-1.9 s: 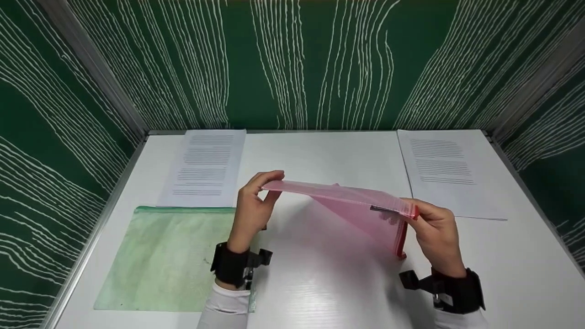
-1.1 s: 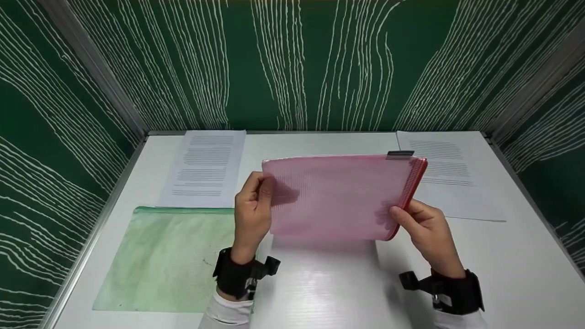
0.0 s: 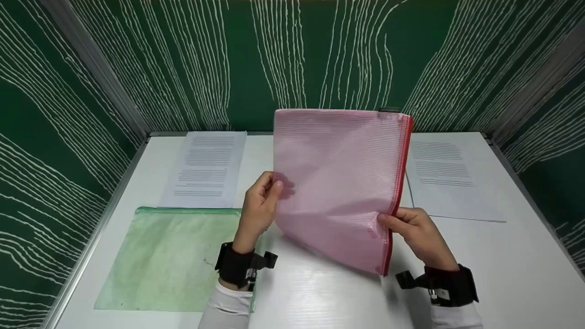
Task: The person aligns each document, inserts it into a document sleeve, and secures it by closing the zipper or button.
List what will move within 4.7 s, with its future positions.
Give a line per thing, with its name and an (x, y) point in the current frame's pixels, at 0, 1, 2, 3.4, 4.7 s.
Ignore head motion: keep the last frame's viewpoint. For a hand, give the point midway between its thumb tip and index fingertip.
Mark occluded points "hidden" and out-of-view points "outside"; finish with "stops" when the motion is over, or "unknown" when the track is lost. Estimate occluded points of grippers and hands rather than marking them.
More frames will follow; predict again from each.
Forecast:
pink zipper document sleeve: (338, 186) (344, 196) (345, 209) (345, 210) (343, 205)
left hand: (294, 178) (317, 172) (319, 188) (339, 246) (376, 249)
right hand: (388, 217) (396, 209) (404, 218) (395, 226) (434, 213)

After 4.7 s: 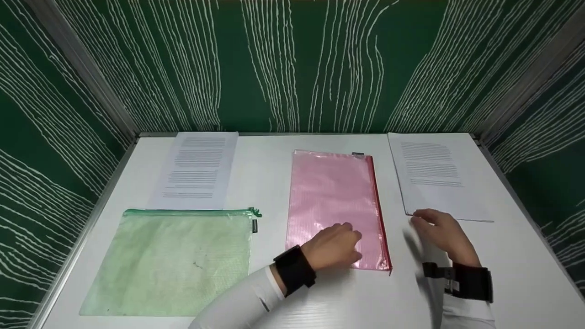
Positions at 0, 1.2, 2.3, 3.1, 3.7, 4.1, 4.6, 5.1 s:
white printed document: (436, 175) (438, 173) (434, 181) (429, 190) (417, 183) (405, 174) (388, 171) (376, 169)
left hand: (367, 250) (427, 209) (428, 206) (417, 212) (391, 199) (365, 193) (332, 192) (317, 198)
right hand: (424, 214) (465, 211) (468, 224) (469, 233) (475, 220) (453, 204) (425, 196) (411, 201)

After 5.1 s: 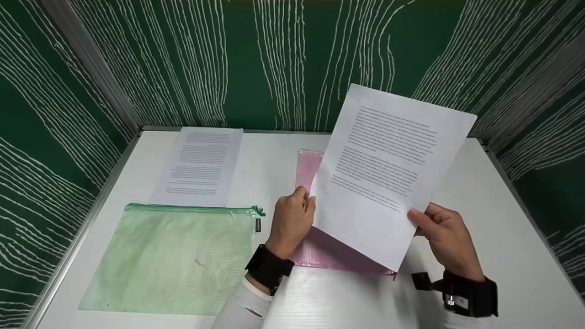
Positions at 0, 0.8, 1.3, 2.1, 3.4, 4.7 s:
white printed document: (386, 173) (380, 181) (384, 179) (378, 183) (412, 185) (447, 179)
left hand: (323, 200) (316, 212) (316, 210) (333, 205) (337, 219) (399, 264)
right hand: (420, 207) (421, 207) (428, 208) (423, 212) (455, 206) (476, 205)

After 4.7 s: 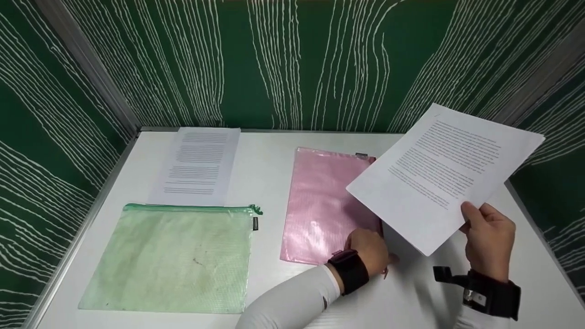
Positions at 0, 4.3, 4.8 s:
pink zipper document sleeve: (333, 203) (284, 197) (288, 199)
white printed document: (441, 175) hidden (399, 208)
left hand: (396, 259) (314, 217) (319, 223)

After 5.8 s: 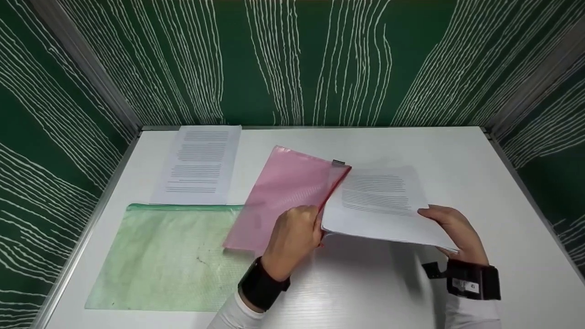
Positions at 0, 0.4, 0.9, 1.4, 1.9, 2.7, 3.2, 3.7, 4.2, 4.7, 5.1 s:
white printed document: (388, 204) (380, 205) (382, 204) (382, 205) (382, 203) (378, 202) (378, 200) (370, 197) (366, 199) (360, 201) (354, 204)
left hand: (327, 220) (331, 217) (342, 234) (327, 239) (331, 243) (343, 246) (327, 238) (336, 224) (332, 225) (340, 225) (342, 231)

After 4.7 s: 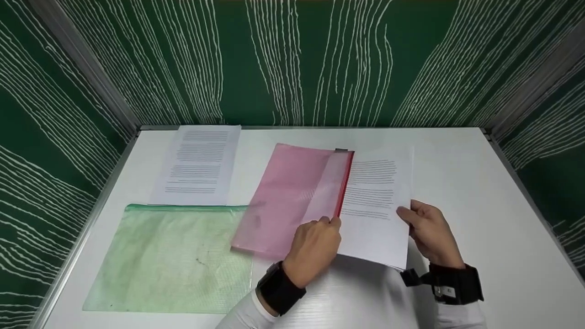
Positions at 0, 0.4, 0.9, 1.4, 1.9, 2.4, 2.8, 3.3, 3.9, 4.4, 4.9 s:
pink zipper document sleeve: (292, 197) (292, 204) (289, 198) (302, 198) (305, 200) (308, 201) (310, 201) (311, 202) (314, 203) (313, 202) (318, 205)
white printed document: (360, 203) (354, 205) (355, 202) (348, 206) (345, 207) (340, 206) (341, 205) (335, 204) (332, 204) (329, 202) (325, 202)
left hand: (340, 227) (342, 233) (339, 223) (345, 226) (346, 226) (351, 228) (352, 228) (354, 229) (354, 230) (353, 229) (356, 233)
right hand: (407, 202) (400, 204) (400, 203) (396, 205) (398, 211) (393, 209) (393, 209) (389, 210) stops

